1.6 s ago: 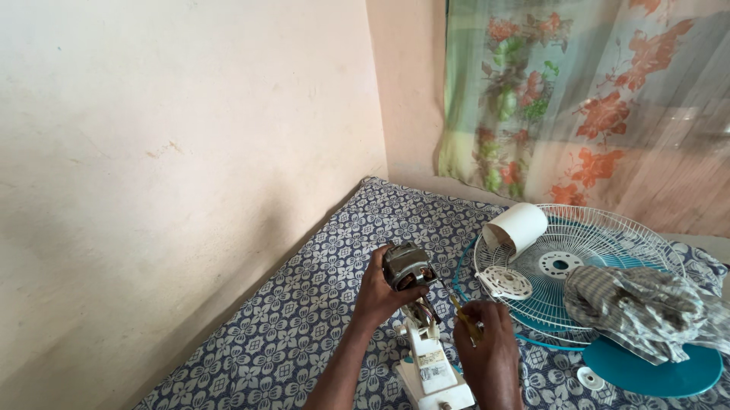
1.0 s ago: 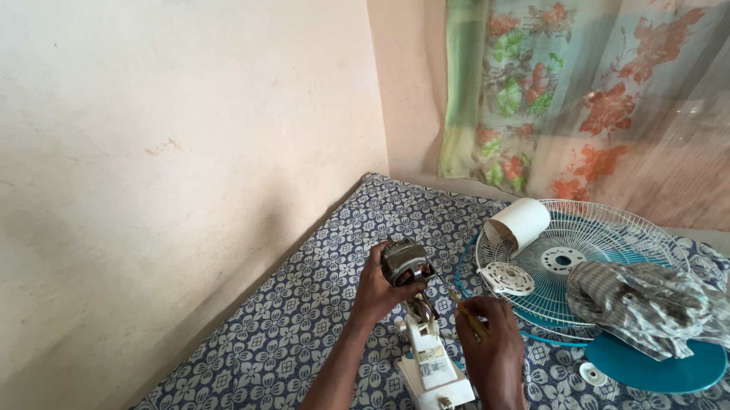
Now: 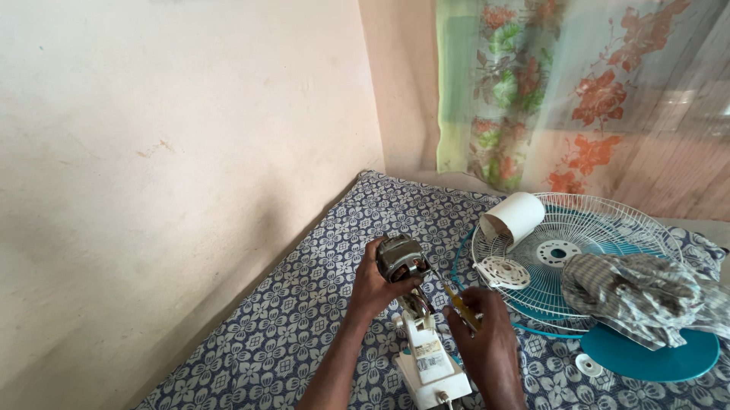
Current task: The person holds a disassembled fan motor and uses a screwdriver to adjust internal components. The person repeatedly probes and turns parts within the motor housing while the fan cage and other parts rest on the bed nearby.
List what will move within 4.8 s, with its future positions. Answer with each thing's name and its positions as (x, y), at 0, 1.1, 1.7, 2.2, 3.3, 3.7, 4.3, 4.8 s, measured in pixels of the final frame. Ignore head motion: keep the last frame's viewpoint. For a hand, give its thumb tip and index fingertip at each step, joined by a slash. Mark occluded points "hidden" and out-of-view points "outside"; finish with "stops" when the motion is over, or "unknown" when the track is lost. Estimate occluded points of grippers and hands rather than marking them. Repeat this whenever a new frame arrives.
right hand: (450, 310)/(465, 298) (452, 311)/(467, 298) (451, 310)/(464, 297) (443, 309)/(468, 296) (468, 298)/(466, 298) (460, 307)/(471, 299) (452, 308)/(465, 307) (451, 314)/(468, 304)

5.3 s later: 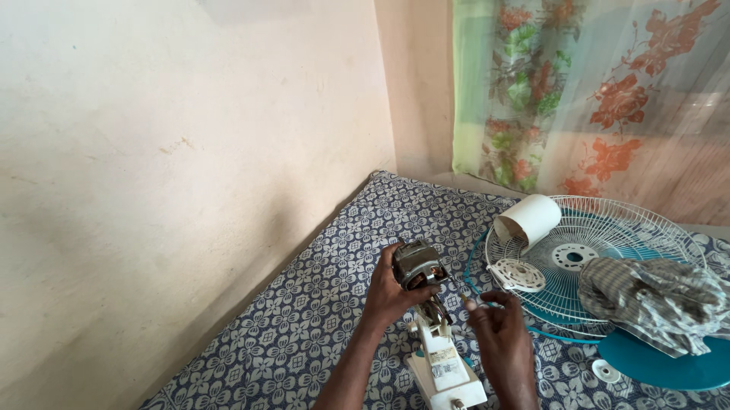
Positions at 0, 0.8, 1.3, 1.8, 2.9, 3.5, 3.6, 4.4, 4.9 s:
right hand: (473, 304)/(489, 301) (467, 312)/(481, 303) (463, 314)/(487, 301) (475, 304)/(484, 300) (478, 308)/(489, 295) (474, 304)/(478, 300) (470, 304)/(482, 291) (456, 320)/(472, 304) (471, 303)/(467, 299)

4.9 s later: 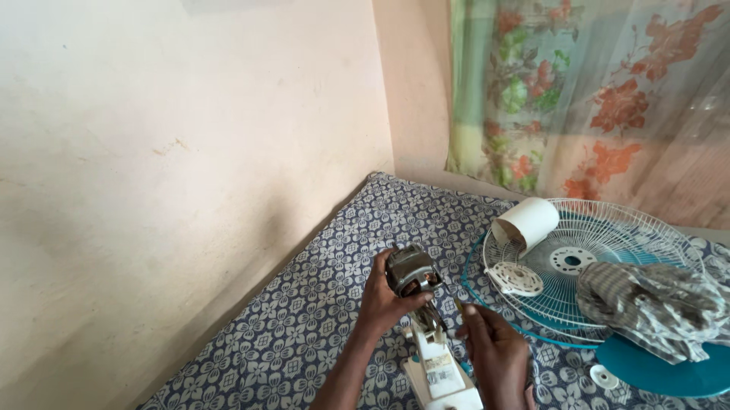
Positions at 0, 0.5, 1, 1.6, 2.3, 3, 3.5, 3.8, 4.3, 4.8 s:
yellow-handled screwdriver: (459, 305) (462, 313) (461, 309) (469, 308) (464, 308) (463, 308) (464, 311) (464, 310) (534, 311) hidden
left hand: (430, 299)/(396, 252) (429, 299)/(396, 254) (426, 296)/(394, 253) (434, 299)/(399, 254) (425, 296)/(394, 252) (429, 297)/(395, 253) (429, 297)/(393, 253) (432, 300)/(397, 256) (424, 288)/(395, 253) (418, 284)/(394, 247)
right hand: (470, 313)/(467, 308) (463, 327)/(473, 320) (455, 313)/(480, 303) (470, 323)/(483, 315) (463, 319)/(474, 311) (464, 311)/(474, 303) (462, 319)/(474, 311) (463, 315)/(474, 307) (541, 322)/(529, 312) (501, 379)/(501, 369)

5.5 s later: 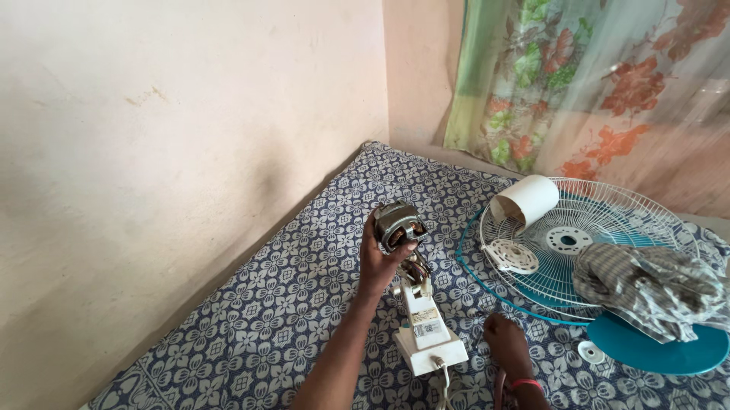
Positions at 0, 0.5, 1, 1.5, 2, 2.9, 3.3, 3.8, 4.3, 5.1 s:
fan motor on white stand: (398, 227) (409, 227) (415, 229) stops
yellow-handled screwdriver: hidden (434, 245) (429, 237) (426, 237) (431, 238) (434, 238) (448, 233) (438, 238) stops
left hand: (413, 245)/(387, 207) (427, 249)/(398, 212) (432, 253)/(397, 211) (428, 253)/(398, 211) (432, 255)/(398, 212) stops
right hand: (484, 327)/(483, 324) (432, 277)/(427, 265) (424, 263)/(418, 252) (422, 264)/(415, 251) (426, 265)/(420, 252) (422, 259)/(419, 242) (430, 257)/(429, 242) (428, 262)/(422, 245) (424, 260)/(417, 247) (424, 261)/(431, 253)

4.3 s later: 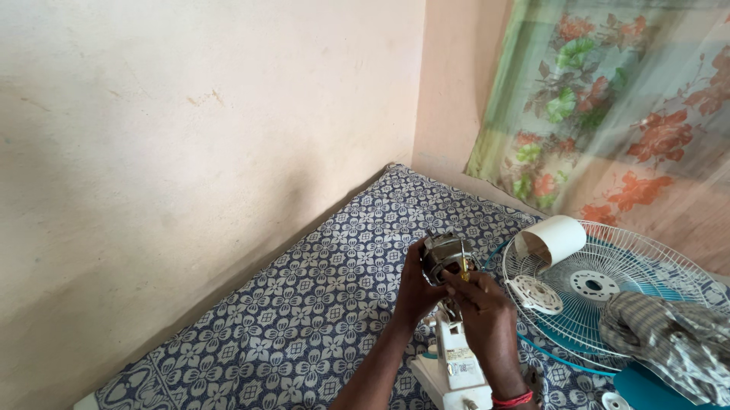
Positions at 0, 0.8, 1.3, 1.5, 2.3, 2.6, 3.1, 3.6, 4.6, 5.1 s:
yellow-handled screwdriver: (465, 270) (469, 273) (469, 269) (468, 268) (461, 272) (479, 324) (469, 321) (467, 314) (473, 310) (472, 309)
right hand: (454, 290)/(447, 276) (452, 291)/(461, 284) (455, 286)/(459, 286) (453, 284)/(461, 285) (449, 290)/(462, 293) (491, 338)/(493, 318) (472, 331)/(474, 321) (473, 328)/(477, 316) (470, 317)/(483, 313) (471, 317)/(483, 314)

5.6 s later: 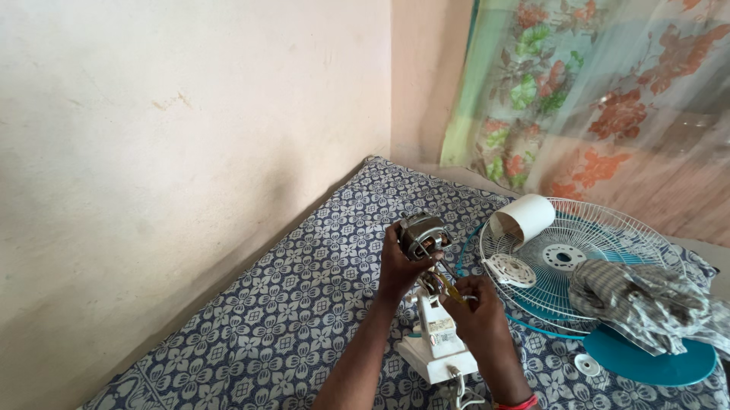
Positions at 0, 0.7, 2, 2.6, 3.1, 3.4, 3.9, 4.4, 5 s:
fan motor on white stand: (422, 236) (425, 238) (427, 238) (431, 241) (434, 242) (442, 244) stops
yellow-handled screwdriver: (449, 287) (456, 291) (461, 290) (460, 292) (454, 299) (463, 297) (471, 300) (462, 299) (464, 301)
left hand: (442, 257)/(410, 224) (444, 258)/(410, 225) (446, 258)/(412, 226) (449, 263)/(417, 228) (449, 266)/(421, 229) (454, 268)/(429, 229) stops
right hand: (448, 293)/(459, 286) (452, 295)/(464, 287) (458, 292)/(466, 288) (457, 299)/(467, 295) (451, 307)/(465, 304) (467, 303)/(468, 302) (468, 306)/(480, 305) (461, 308)/(473, 302) (457, 306)/(470, 301)

